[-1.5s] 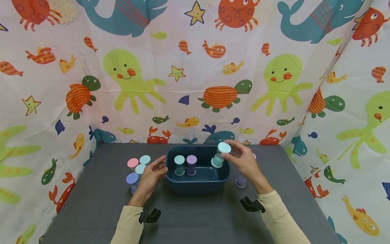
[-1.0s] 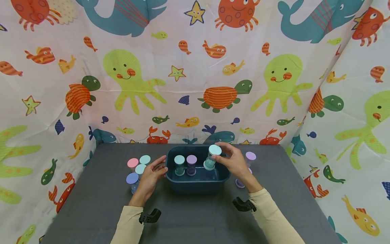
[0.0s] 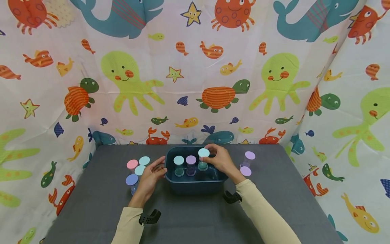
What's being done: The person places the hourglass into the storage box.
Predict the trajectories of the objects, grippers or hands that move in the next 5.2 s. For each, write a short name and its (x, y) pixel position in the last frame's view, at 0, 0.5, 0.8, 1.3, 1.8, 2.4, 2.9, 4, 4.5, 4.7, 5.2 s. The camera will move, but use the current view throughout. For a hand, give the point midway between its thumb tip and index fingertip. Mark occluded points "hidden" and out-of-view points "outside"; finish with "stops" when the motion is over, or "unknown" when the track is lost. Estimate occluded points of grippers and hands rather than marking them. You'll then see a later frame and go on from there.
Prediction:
right hand: (204, 153) (204, 155) (203, 156) (203, 158) (203, 159) (205, 154) (212, 153) (233, 156) (242, 156) (245, 158) (247, 162)

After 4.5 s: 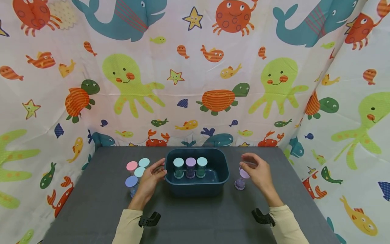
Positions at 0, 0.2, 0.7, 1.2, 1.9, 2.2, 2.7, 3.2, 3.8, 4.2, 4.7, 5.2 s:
purple hourglass: (242, 179) (242, 179) (242, 179) (242, 179) (242, 178) (242, 179) (242, 178) (244, 172) (243, 160) (235, 157) (223, 157) (207, 163)
right hand: (242, 158) (244, 160) (247, 164) (245, 167) (243, 171) (243, 172) (244, 171) (247, 164) (244, 151) (237, 149) (224, 149) (206, 157)

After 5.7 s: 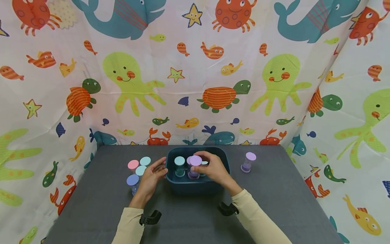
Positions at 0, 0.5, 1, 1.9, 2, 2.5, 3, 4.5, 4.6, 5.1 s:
purple hourglass: (195, 167) (188, 170) (182, 173) (178, 176) stops
right hand: (194, 162) (186, 166) (181, 170) (177, 175) (177, 175) (178, 175) (184, 171) (233, 161) (236, 161) (248, 158)

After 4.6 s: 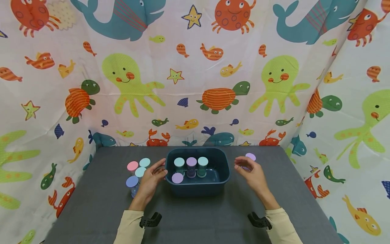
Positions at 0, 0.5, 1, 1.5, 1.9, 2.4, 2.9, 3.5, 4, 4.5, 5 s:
purple hourglass: (248, 163) (248, 163) (248, 163) (248, 163) (248, 163) (247, 163) (248, 163) (247, 164) (246, 162) (244, 157) (239, 154)
right hand: (236, 162) (248, 159) (254, 158) (253, 155) (252, 155) (250, 157) (250, 157) (250, 157) (249, 154) (247, 149) (242, 145)

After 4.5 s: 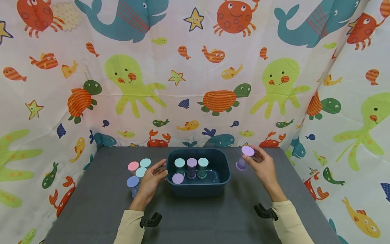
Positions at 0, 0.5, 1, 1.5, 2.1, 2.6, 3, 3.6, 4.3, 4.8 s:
purple hourglass: (244, 158) (239, 155) (228, 159) (217, 163) (204, 170) (197, 173) (195, 174) (191, 178) stops
right hand: (247, 150) (242, 147) (231, 151) (219, 156) (205, 165) (197, 170) (195, 173) (193, 177) (192, 177) (198, 167)

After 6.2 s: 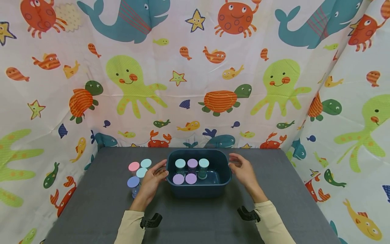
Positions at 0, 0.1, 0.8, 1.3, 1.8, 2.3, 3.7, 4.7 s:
left hand: (170, 165) (170, 165) (169, 165) (169, 165) (161, 170) (147, 175) (137, 180) (137, 181)

